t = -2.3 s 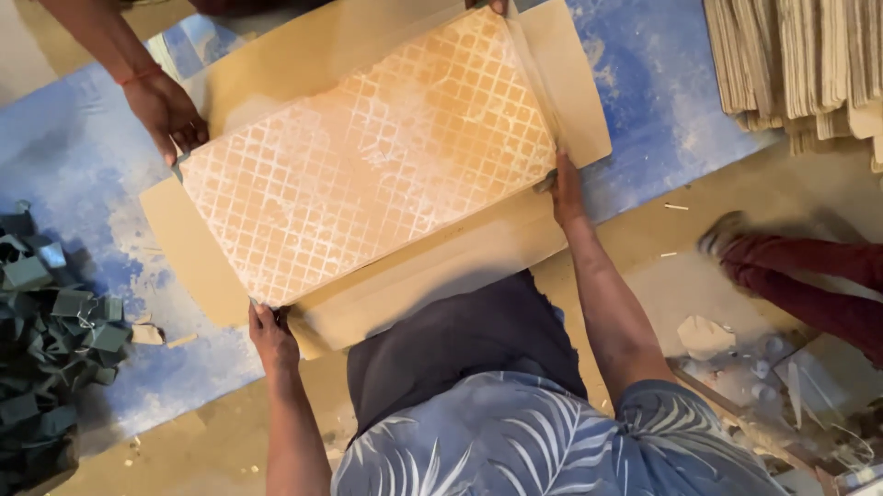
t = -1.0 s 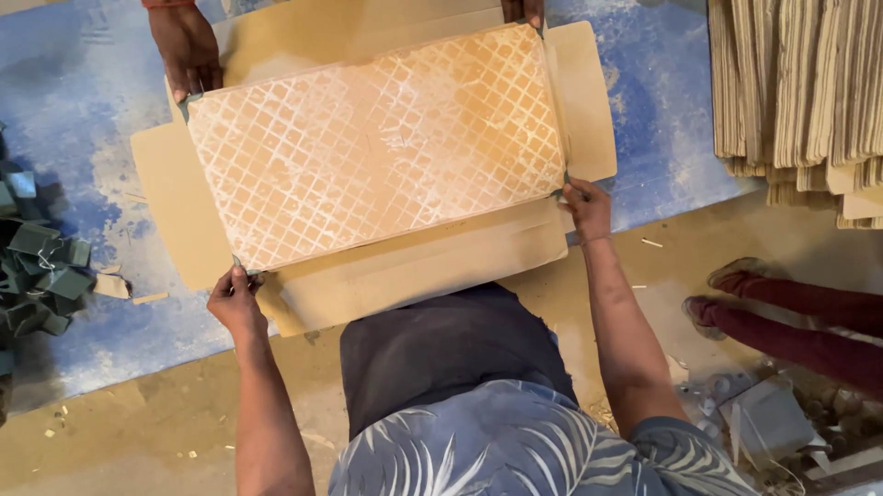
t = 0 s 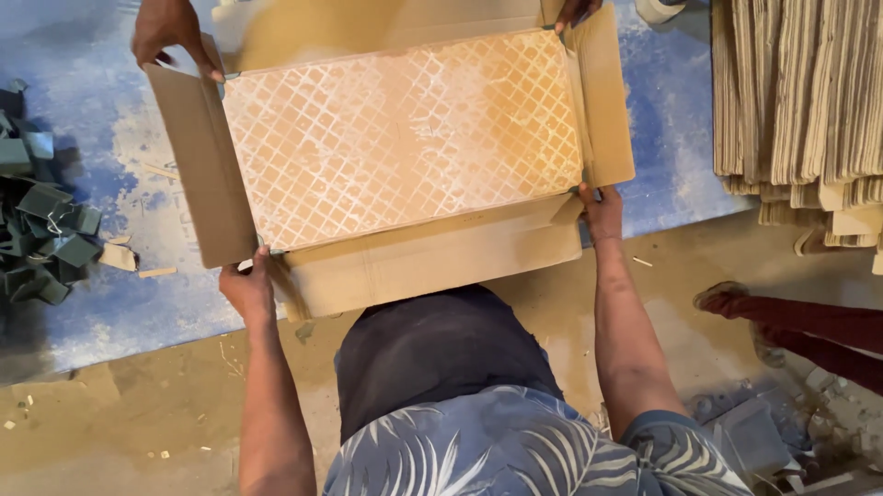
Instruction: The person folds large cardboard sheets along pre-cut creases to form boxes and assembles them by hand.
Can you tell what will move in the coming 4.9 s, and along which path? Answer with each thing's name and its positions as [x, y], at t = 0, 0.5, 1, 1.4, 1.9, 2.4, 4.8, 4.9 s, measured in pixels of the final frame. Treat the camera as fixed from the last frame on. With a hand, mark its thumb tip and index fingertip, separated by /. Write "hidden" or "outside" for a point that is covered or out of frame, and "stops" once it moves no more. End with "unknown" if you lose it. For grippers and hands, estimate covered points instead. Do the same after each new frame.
die-cut cardboard box sheet: [397, 154] [406, 153] [405, 158] [368, 145] [359, 194] [361, 188] hidden hidden
left hand: [263, 247]/[249, 250] [291, 273]/[292, 235] [281, 280]/[270, 259] [348, 245]/[296, 264] [368, 238]/[308, 267] [365, 227]/[305, 252] [432, 226]/[423, 211] [431, 230]/[424, 215]
right hand: [578, 185]/[583, 184] [555, 205]/[568, 160] [570, 212]/[564, 175] [549, 221]/[540, 184] [676, 121]/[690, 100] outside unknown

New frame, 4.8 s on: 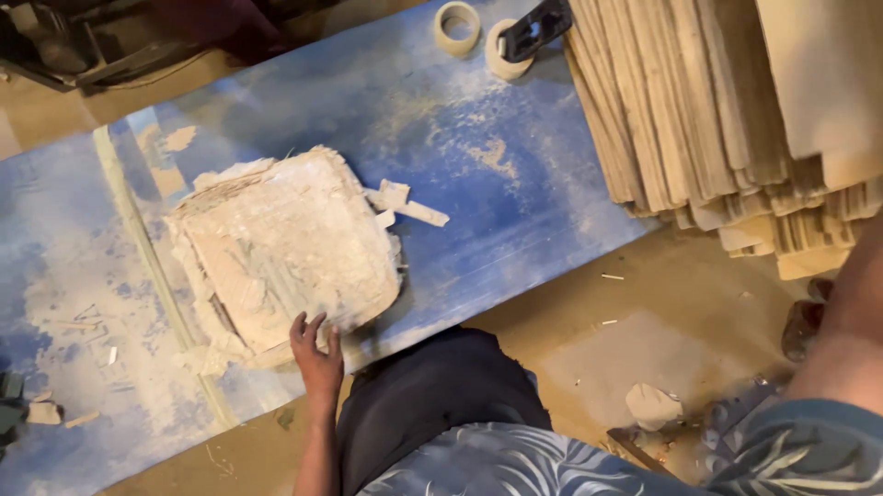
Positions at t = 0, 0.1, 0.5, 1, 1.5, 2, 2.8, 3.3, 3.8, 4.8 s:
die-cut cardboard box sheet: hidden [781, 62] [347, 213] [316, 225] [331, 243] [328, 248] [340, 231] [345, 219] stops
left hand: [336, 329]/[322, 316] [334, 334]/[323, 322] [379, 401]/[384, 373] [349, 334]/[327, 289] [297, 270]/[277, 238] [245, 234]/[244, 212] [327, 382]/[331, 363] [320, 430]/[323, 422] [127, 392]/[121, 382] [144, 451]/[145, 445]

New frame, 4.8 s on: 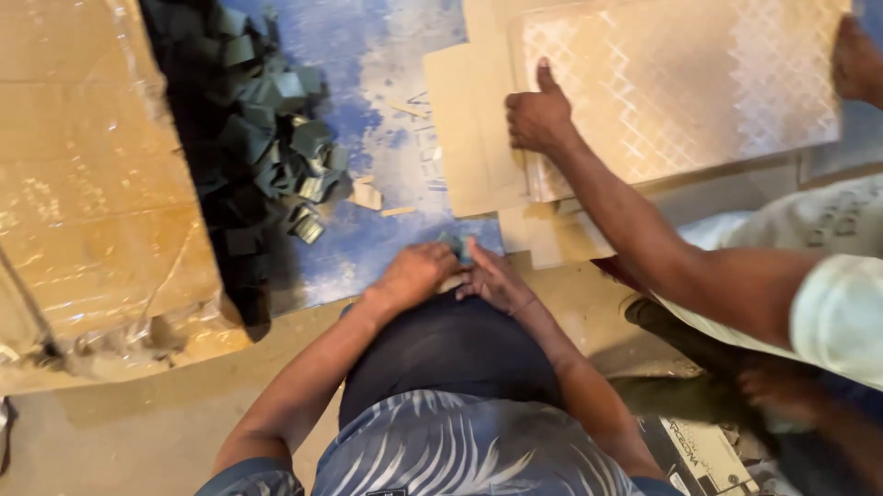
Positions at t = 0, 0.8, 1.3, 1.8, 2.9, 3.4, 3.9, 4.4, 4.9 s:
die-cut cardboard box sheet: [648, 117] [648, 117] [648, 117] [648, 117] [648, 117] [654, 135] [652, 142] [668, 134] [692, 133]
dark green plastic corner protector: [448, 245] [543, 288] [505, 241] [512, 235] [496, 247] [488, 230] [488, 230] hidden hidden
dark green plastic corner protector: [466, 254] [585, 317] [658, 304] [784, 259] [813, 189] [826, 184] [826, 184] hidden hidden
left hand: [449, 270]/[448, 266] [545, 287]/[541, 271] [506, 230]/[488, 212] [512, 225]/[491, 214] [487, 234]/[484, 231] [472, 229]/[430, 248] [486, 227]/[476, 229] [495, 228]/[485, 225] [527, 244]/[526, 209]
right hand: [479, 241]/[455, 253] [560, 309]/[554, 299] [622, 295]/[619, 282] [760, 263]/[753, 258] [779, 189]/[760, 203] [783, 184]/[792, 175] [788, 178]/[792, 170] [784, 177]/[797, 149] [774, 187]/[790, 143]

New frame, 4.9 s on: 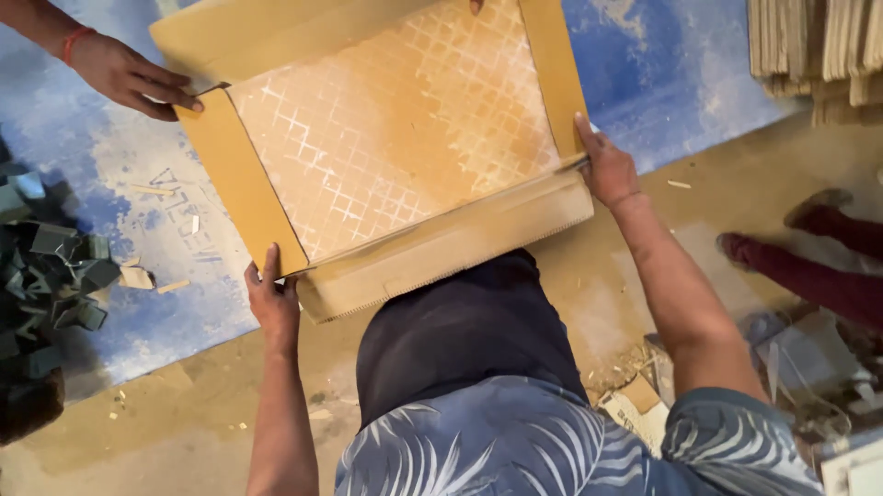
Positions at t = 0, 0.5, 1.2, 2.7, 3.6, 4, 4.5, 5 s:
die-cut cardboard box sheet: [389, 145] [377, 140] [398, 139] outside stops
die-cut cardboard box sheet: hidden hidden hidden outside [392, 122] [421, 87] [445, 123] [430, 157]
left hand: [295, 277]/[272, 245] [224, 309]/[253, 290] [414, 207]/[356, 250] [519, 221]/[518, 200] [421, 246]/[412, 182] [434, 241]/[424, 180] [391, 32]/[361, 3] [406, 124]/[414, 105]
right hand: [585, 166]/[582, 113] [572, 178]/[571, 128] [573, 190]/[551, 154] outside [496, 262]/[490, 240] [480, 189]/[463, 221] unknown

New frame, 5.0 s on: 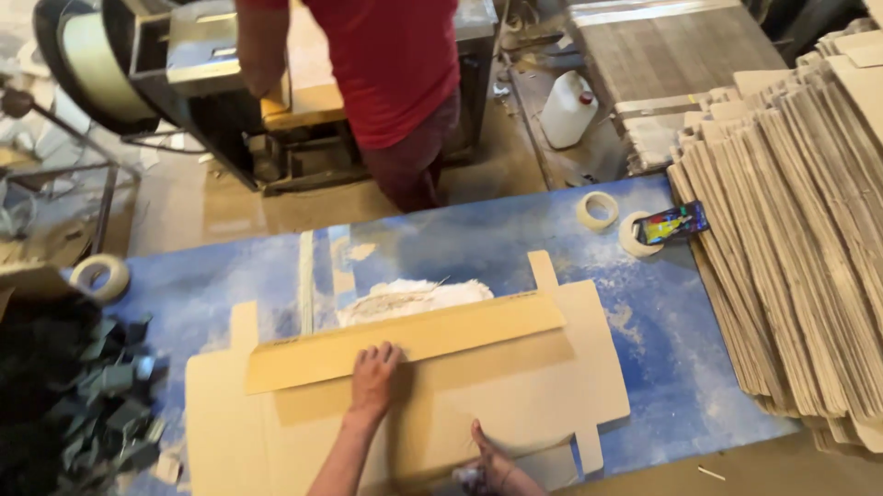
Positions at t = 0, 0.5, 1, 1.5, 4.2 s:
die-cut cardboard box sheet: [407, 406] [371, 427] [279, 434] stops
left hand: [388, 364]/[396, 348] [394, 494]/[398, 465] outside [91, 467]/[93, 450] outside
right hand: [479, 426]/[461, 479] [507, 441]/[499, 453] outside outside outside

